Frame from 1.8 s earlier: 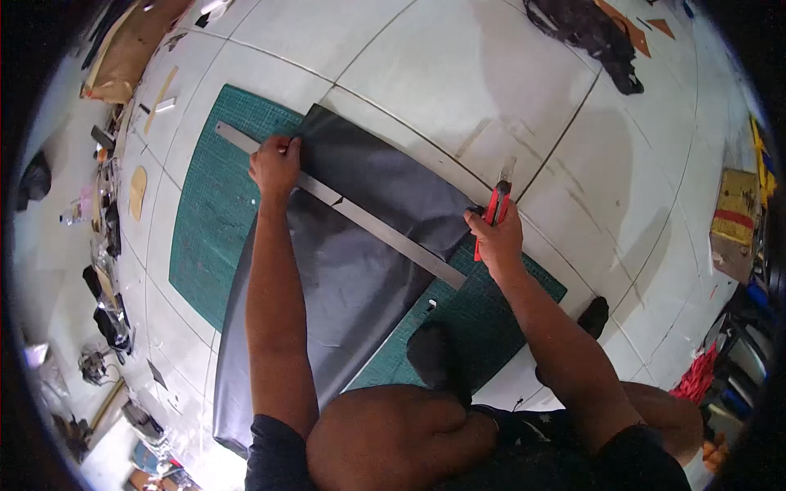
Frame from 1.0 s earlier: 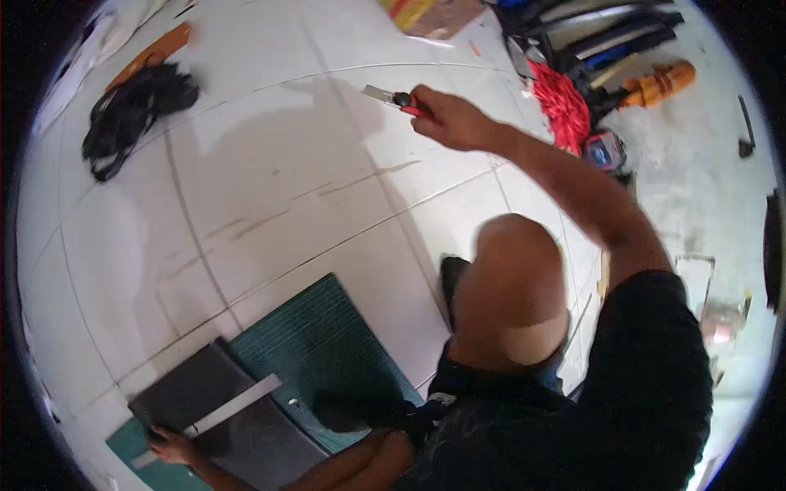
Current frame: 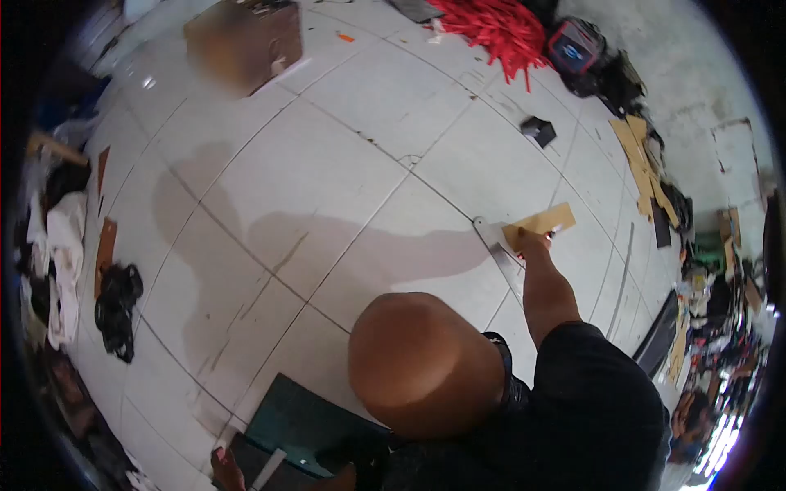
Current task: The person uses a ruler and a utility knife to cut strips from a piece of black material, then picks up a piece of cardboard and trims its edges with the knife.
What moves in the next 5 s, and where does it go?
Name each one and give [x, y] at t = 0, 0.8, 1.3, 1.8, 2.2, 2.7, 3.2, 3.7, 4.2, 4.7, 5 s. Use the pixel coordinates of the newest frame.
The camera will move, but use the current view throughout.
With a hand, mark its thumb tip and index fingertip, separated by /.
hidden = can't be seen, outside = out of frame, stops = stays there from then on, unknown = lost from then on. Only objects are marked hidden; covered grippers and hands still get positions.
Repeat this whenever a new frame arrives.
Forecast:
red utility knife: [543, 238] [126, 435] [205, 467] [190, 397] [193, 391] stops
tan rectangular cardboard piece: [539, 226] [142, 461] outside outside outside outside outside outside outside outside outside
left hand: [224, 450]/[216, 446] [157, 483]/[147, 473] outside outside outside outside outside outside outside outside outside
right hand: [520, 231]/[533, 240] [150, 453]/[137, 440] [218, 482]/[207, 468] [198, 399]/[189, 389] [200, 488]/[182, 483] outside outside outside outside outside outside

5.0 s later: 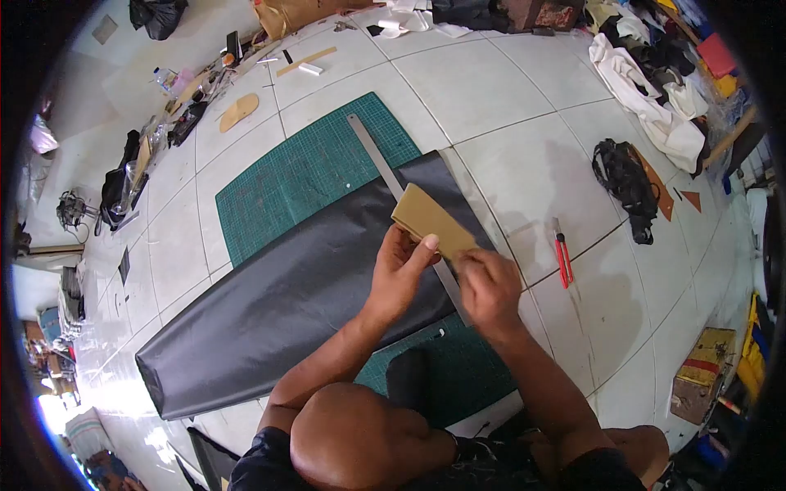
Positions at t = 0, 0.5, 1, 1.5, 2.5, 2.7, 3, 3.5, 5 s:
tan rectangular cardboard piece: [435, 226] [459, 269] [472, 280] [472, 286] [465, 310] [464, 312] [456, 296] [467, 281] [395, 271]
left hand: [429, 235]/[427, 223] [443, 263]/[453, 261] [457, 274]/[464, 267] [458, 270]/[462, 261] [450, 278]/[446, 279] [450, 273]/[441, 278] [441, 258]/[436, 264] [432, 252]/[434, 251] [350, 252]/[354, 243]
right hand: [462, 271]/[463, 258] [486, 238]/[483, 224] [487, 251]/[482, 250] [476, 268]/[477, 263] [464, 277]/[462, 278] [460, 276]/[455, 278] [454, 279]/[454, 274] [476, 260]/[474, 256] [402, 238]/[405, 220]

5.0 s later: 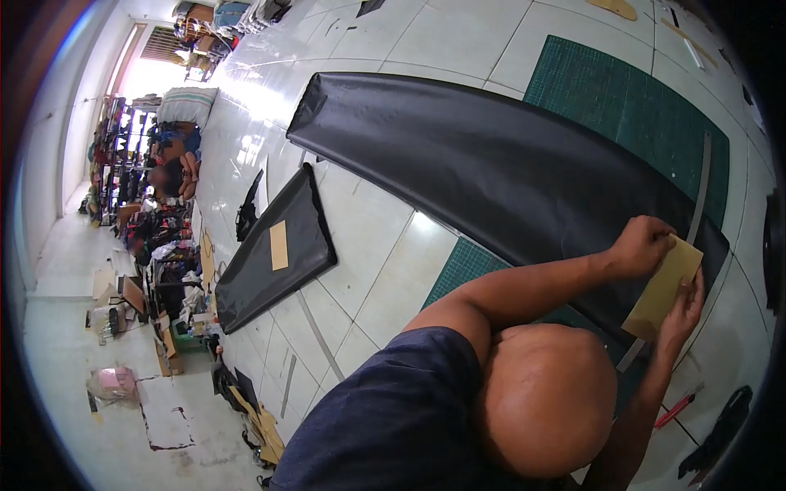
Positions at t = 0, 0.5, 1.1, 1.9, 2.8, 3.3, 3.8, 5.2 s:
tan rectangular cardboard piece: [662, 288] [665, 304] [665, 319] [679, 346] [682, 346] [708, 277] [704, 270] [704, 308]
long steel ruler: [693, 231] [693, 231] [693, 231] [693, 231] [684, 264] [691, 268] [694, 266] [689, 270]
left hand: [669, 242]/[671, 236] [670, 263]/[670, 261] [663, 275]/[660, 273] [688, 308]/[687, 297] [678, 266]/[698, 221] [682, 271]/[704, 227] stops
right hand: [689, 279]/[693, 266] [683, 294]/[689, 280] [681, 303]/[688, 284] [694, 340]/[703, 329] [698, 337]/[705, 332] [719, 265]/[724, 263] [715, 260]/[719, 258] [719, 297]/[721, 291]

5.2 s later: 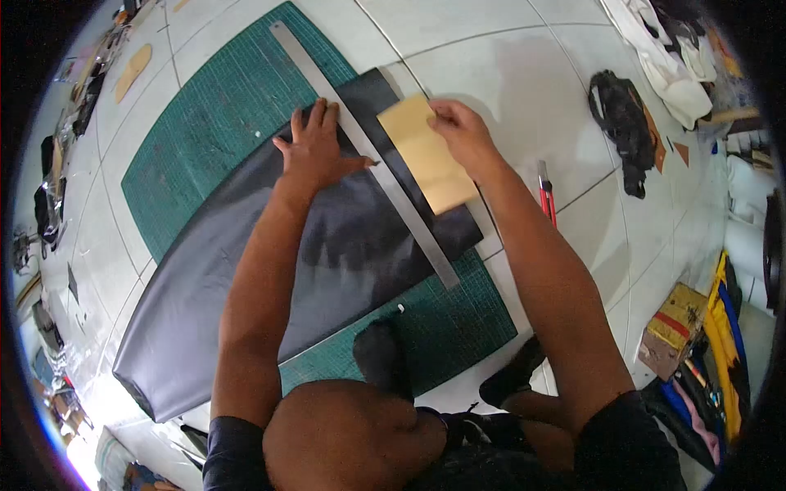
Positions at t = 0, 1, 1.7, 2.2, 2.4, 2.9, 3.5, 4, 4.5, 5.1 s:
red utility knife: [547, 196] [547, 196] [547, 196] [545, 199] [544, 192] [410, 127] [351, 107] [349, 104] [435, 232] [476, 247]
tan rectangular cardboard piece: [426, 153] [486, 277] [486, 277] [528, 268] stops
right hand: [429, 119]/[427, 108] [488, 254]/[490, 235] [486, 253]/[488, 234] [546, 229]/[558, 217] [537, 201]/[552, 191] [412, 147]/[420, 138] [359, 127]/[368, 118] [357, 126]/[366, 117] [444, 260]/[451, 245] [477, 271]/[487, 261]

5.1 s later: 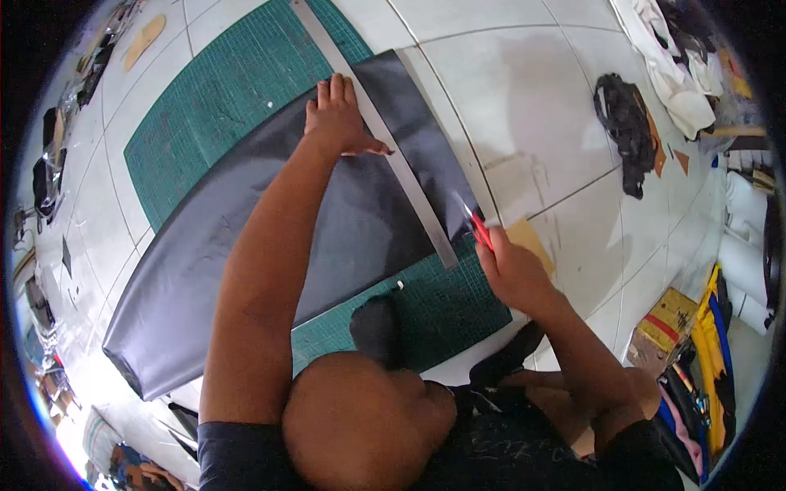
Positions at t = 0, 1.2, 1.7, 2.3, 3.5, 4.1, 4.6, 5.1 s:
red utility knife: [479, 228] [387, 117] [440, 211] [472, 204] [395, 131] [483, 275] [498, 288] [460, 253]
black material strip: hidden hidden hidden hidden hidden [425, 141] [422, 147] [432, 108]
left hand: [382, 153]/[345, 77] [378, 150]/[345, 76] [384, 154]/[347, 76] [385, 154]/[344, 77] [382, 152]/[346, 76] [383, 154]/[346, 77] [388, 68]/[374, 46] [395, 35]/[376, 12]
right hand: [480, 249]/[490, 241] [397, 140]/[405, 132] [446, 239]/[454, 220] [473, 225]/[485, 216] [403, 155]/[412, 143] [490, 294]/[499, 287] [491, 297]/[495, 294] [441, 269]/[465, 252]

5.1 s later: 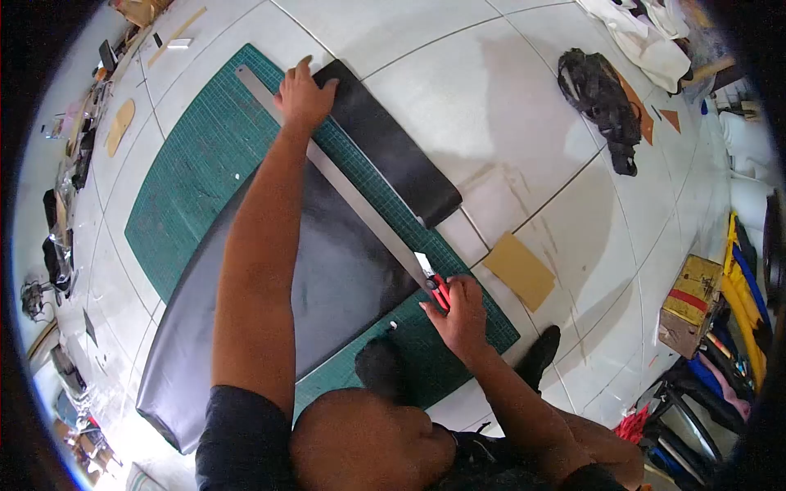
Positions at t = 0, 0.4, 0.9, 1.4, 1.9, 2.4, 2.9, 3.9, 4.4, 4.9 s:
red utility knife: [438, 287] [434, 296] [427, 318] [532, 250] [529, 263] [337, 125] [329, 129] [318, 133] [318, 126] [473, 267]
tan rectangular cardboard piece: [519, 270] [519, 270] [519, 270] [516, 271] [503, 295] [329, 171] [321, 174] [315, 180] [313, 179] [454, 304]
long steel ruler: [336, 179] [334, 182] [324, 216] [325, 209] [325, 209] [325, 209] [320, 205] [309, 209] [307, 210] [319, 224]
black material strip: [389, 142] [387, 119] stops
left hand: [333, 80]/[310, 62] [290, 181]/[269, 161] [291, 182]/[271, 161] [293, 183]/[272, 165] [303, 187]/[270, 165] [308, 193]/[268, 163] [289, 191]/[268, 167] [286, 193]/[263, 173] [284, 192]/[265, 176] [296, 200]/[267, 173]
right hand: [427, 304]/[448, 283] [427, 306]/[438, 288] [418, 327]/[435, 310] [510, 264]/[534, 248] [508, 278]/[519, 267] [320, 139]/[336, 135] [314, 142]/[330, 140] [307, 149]/[323, 146] [302, 143]/[312, 136] [454, 279]/[456, 266]

